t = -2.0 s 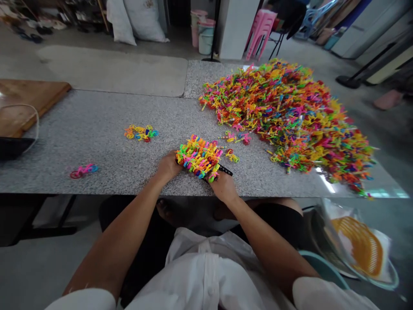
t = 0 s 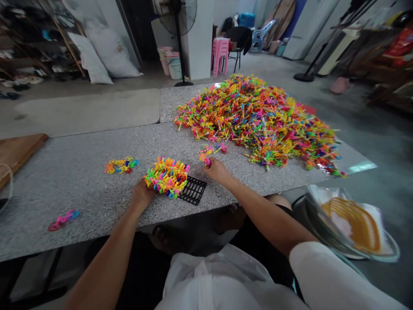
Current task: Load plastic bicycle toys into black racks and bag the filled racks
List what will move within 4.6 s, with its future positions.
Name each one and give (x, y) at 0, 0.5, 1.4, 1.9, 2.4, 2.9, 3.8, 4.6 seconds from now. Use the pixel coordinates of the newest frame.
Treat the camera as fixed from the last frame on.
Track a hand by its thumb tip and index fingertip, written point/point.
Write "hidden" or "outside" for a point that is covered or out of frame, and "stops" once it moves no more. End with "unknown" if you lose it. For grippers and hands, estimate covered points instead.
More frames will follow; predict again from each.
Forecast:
pink and red toy bicycle: (205, 159) (194, 169) (191, 172) (192, 172) (199, 170) (183, 182) (189, 172) (188, 172)
left hand: (156, 185)/(157, 181) (155, 185)/(157, 182) (156, 186)/(158, 182) (156, 186)/(158, 182) (138, 183)/(142, 178) (184, 183)/(185, 181) (183, 185)/(183, 176) (183, 182)/(184, 172)
right hand: (205, 168)/(206, 165) (192, 178)/(192, 182) (191, 179)/(191, 180) (191, 178)/(191, 178) (197, 177)/(200, 177) (187, 192)/(188, 191) (189, 178)/(187, 179) (190, 180)/(189, 181)

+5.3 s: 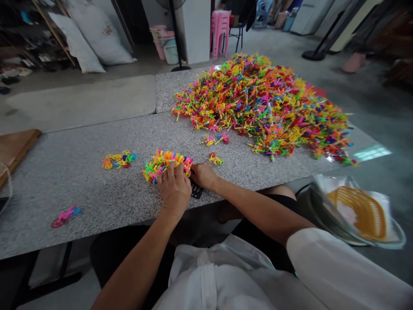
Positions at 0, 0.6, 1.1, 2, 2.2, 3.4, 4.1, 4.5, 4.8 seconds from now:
black rack loaded with toy bicycles: (172, 171) (171, 171) (172, 173) (173, 171) (174, 171) (173, 172) (179, 172) stops
yellow and pink toy bicycle: (208, 140) (208, 140) (208, 140) (204, 152) (203, 155) (195, 181) (198, 181) (200, 180) (194, 181)
left hand: (183, 176)/(184, 165) (188, 174)/(184, 163) (187, 173)/(185, 164) (185, 174)/(184, 163) (181, 179)/(180, 167) (141, 188)/(136, 177) (157, 184)/(160, 179) stops
right hand: (188, 173)/(190, 174) (189, 175)/(190, 175) (192, 172)/(193, 173) (198, 161)/(201, 160) (203, 164)/(202, 164) (192, 190)/(190, 192) (195, 185)/(196, 185) stops

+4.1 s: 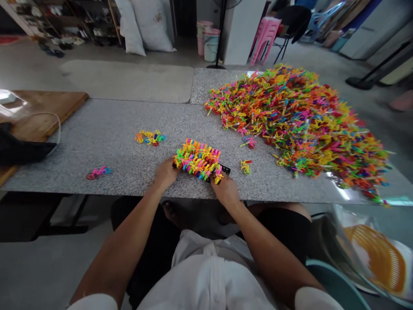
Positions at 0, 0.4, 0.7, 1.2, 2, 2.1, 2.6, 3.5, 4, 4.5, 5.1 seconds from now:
pink, red and blue toy bicycle: (249, 143) (249, 143) (249, 143) (249, 143) (234, 147) (231, 149) (225, 152) (221, 158) (216, 159) stops
right hand: (214, 177)/(214, 178) (214, 178)/(216, 179) (212, 180)/(214, 178) (225, 166)/(224, 170) (229, 155)/(232, 158) (227, 156)/(230, 159) (224, 155)/(230, 158) (217, 163)/(216, 164) (214, 165)/(215, 161) (257, 160)/(257, 160) (259, 165)/(256, 164)

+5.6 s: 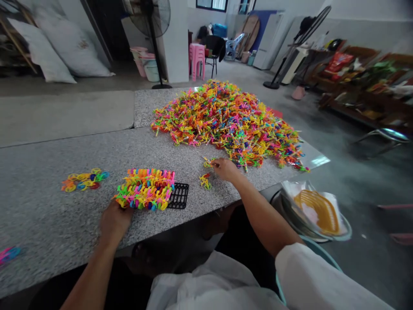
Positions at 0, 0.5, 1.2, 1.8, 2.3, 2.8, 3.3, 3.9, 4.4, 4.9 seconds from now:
yellow, orange and green toy bicycle: (210, 163) (204, 167) (193, 175) (181, 193) (174, 199) hidden hidden hidden hidden hidden
green, pink and purple toy bicycle: hidden hidden hidden hidden hidden hidden (213, 167) (202, 163) (186, 167) (178, 179)

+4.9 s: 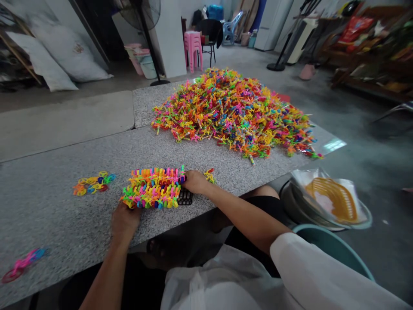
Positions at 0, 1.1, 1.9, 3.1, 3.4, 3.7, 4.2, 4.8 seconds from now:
yellow and orange toy bicycle: hidden hidden (219, 167) (179, 197) (179, 197) (179, 197) hidden hidden
orange, blue and purple toy bicycle: hidden hidden hidden (237, 156) (229, 156) (217, 161) (216, 162) (186, 178)
right hand: (181, 183)/(182, 185) (205, 167)/(204, 167) (213, 175)/(216, 180) (218, 168)/(216, 167) (230, 159)/(232, 156) (225, 162)/(223, 161) (211, 172)/(211, 172) (187, 186)/(185, 186)

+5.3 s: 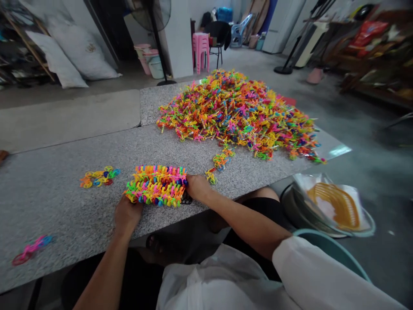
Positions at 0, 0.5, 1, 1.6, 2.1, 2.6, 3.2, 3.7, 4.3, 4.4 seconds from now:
black rack loaded with toy bicycles: (158, 187) (158, 187) (157, 186) (157, 186) (160, 187) (163, 187) (164, 186) (169, 185) (165, 186) (164, 186)
yellow, green and orange toy bicycle: (219, 161) (219, 161) (222, 159) (216, 161) (211, 156) (204, 148) (198, 164) stops
mostly yellow toy bicycle: (210, 177) (210, 177) (210, 177) (210, 177) (210, 177) (210, 177) (201, 187) (153, 172) (100, 156) (100, 156)
right hand: (186, 185)/(186, 182) (216, 172)/(214, 173) (228, 166)/(228, 162) (220, 166)/(220, 162) (213, 162)/(217, 156) (210, 153)/(211, 155) (208, 189)/(206, 186) unknown

